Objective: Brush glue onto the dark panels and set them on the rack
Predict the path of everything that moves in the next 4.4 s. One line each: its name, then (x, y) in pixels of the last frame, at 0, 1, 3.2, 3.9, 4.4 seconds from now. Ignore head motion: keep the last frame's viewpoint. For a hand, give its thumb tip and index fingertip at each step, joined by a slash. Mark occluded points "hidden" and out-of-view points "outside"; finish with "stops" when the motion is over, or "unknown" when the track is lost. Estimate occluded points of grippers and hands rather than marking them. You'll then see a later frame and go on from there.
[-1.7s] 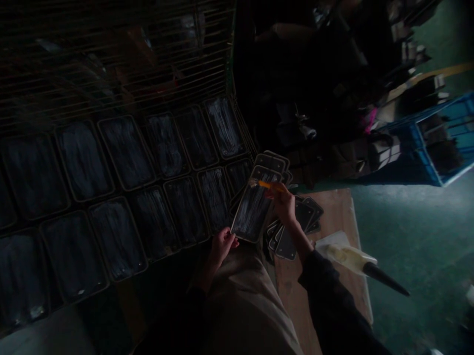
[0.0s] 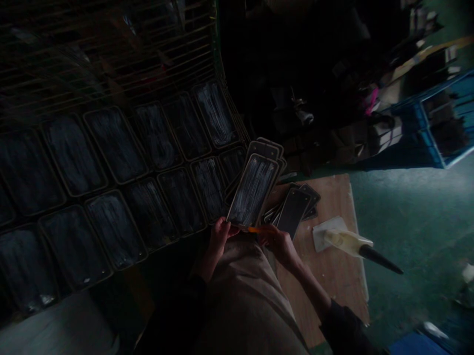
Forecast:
orange-handled glue brush: (253, 230) (278, 167) (326, 232) (352, 249) (348, 247)
dark rectangular panel: (253, 191) (252, 194) (154, 218) stops
dark rectangular panel: (264, 150) (264, 150) (264, 150) (254, 180) (254, 178)
right hand: (267, 232)/(261, 229) (283, 178)/(278, 170) (336, 241)/(330, 235) (356, 248)/(349, 246) (347, 252)/(345, 248)

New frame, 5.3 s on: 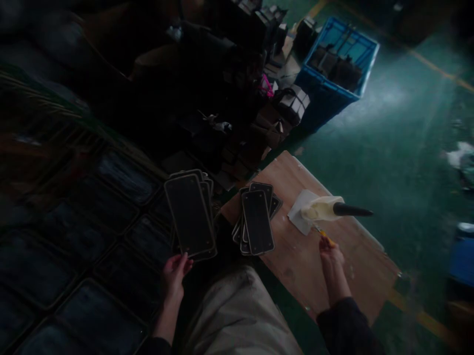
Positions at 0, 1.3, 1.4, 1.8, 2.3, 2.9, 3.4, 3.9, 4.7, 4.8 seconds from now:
orange-handled glue brush: (325, 238) (178, 200) (181, 209) (178, 203) (179, 248) (166, 211) (158, 211) (178, 257) (184, 258) (188, 253)
dark rectangular panel: (189, 214) (181, 218) (181, 219) (181, 218) (180, 218) (180, 220) (179, 219) (179, 219) stops
left hand: (188, 253)/(182, 255) (175, 254)/(176, 257) (174, 254)/(175, 256) (176, 254)/(177, 255) (175, 255)/(177, 255) (174, 255)/(177, 254) (172, 256)/(176, 254) (172, 256)/(176, 254) (175, 256)/(177, 254) (176, 256)/(178, 253)
right hand: (335, 235)/(329, 236) (186, 211)/(183, 206) (187, 216)/(184, 210) (184, 213)/(182, 208) (187, 248)/(183, 246) (172, 218)/(168, 213) (167, 220)/(162, 216) (186, 253)/(183, 251) (195, 260)/(190, 259) (198, 252)/(194, 250)

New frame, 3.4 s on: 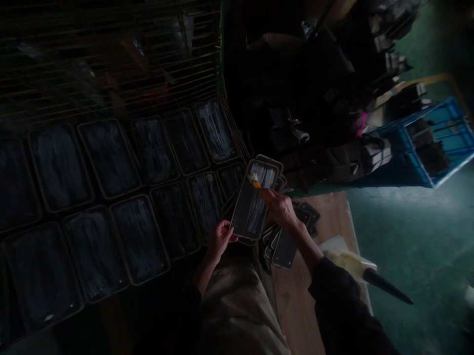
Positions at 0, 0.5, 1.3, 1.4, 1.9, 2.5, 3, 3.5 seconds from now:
orange-handled glue brush: (258, 185) (253, 234) (257, 238) (263, 236) (269, 235) (275, 231) (292, 180) (280, 177)
dark rectangular panel: (254, 199) (255, 199) (259, 201) (259, 200) (264, 200) (269, 198) (273, 199) (274, 200)
left hand: (236, 227)/(232, 225) (234, 227)/(232, 225) (236, 228)/(232, 225) (236, 228)/(232, 225) (238, 228)/(234, 226) (241, 228)/(236, 226) (245, 229)/(238, 226) (246, 229)/(238, 226)
right hand: (263, 198)/(257, 191) (266, 237)/(259, 231) (269, 247)/(261, 242) (276, 242)/(268, 237) (278, 246)/(271, 242) (285, 238)/(278, 233) (297, 194)/(290, 187) (286, 189)/(280, 183)

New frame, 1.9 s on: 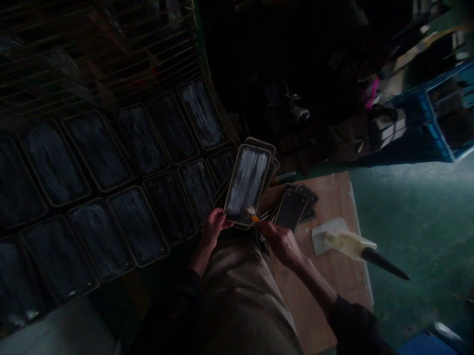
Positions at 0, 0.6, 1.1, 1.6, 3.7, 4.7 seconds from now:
orange-handled glue brush: (256, 219) (262, 215) (279, 162) (266, 160) (270, 183) (260, 195)
dark rectangular panel: (247, 184) (252, 182) (257, 183) (258, 184) (102, 115) (125, 128)
dark rectangular panel: (261, 144) (261, 144) (261, 144) (261, 144) (261, 144) (245, 193)
left hand: (227, 213)/(224, 212) (230, 213)/(227, 212) (234, 214)/(229, 211) (235, 214)/(229, 211) (127, 158)/(126, 157) (229, 215)/(224, 221)
right hand: (264, 230)/(258, 226) (271, 222)/(266, 217) (283, 177)/(277, 170) (273, 172)/(266, 167) (267, 189)/(266, 181) (267, 209)/(261, 202)

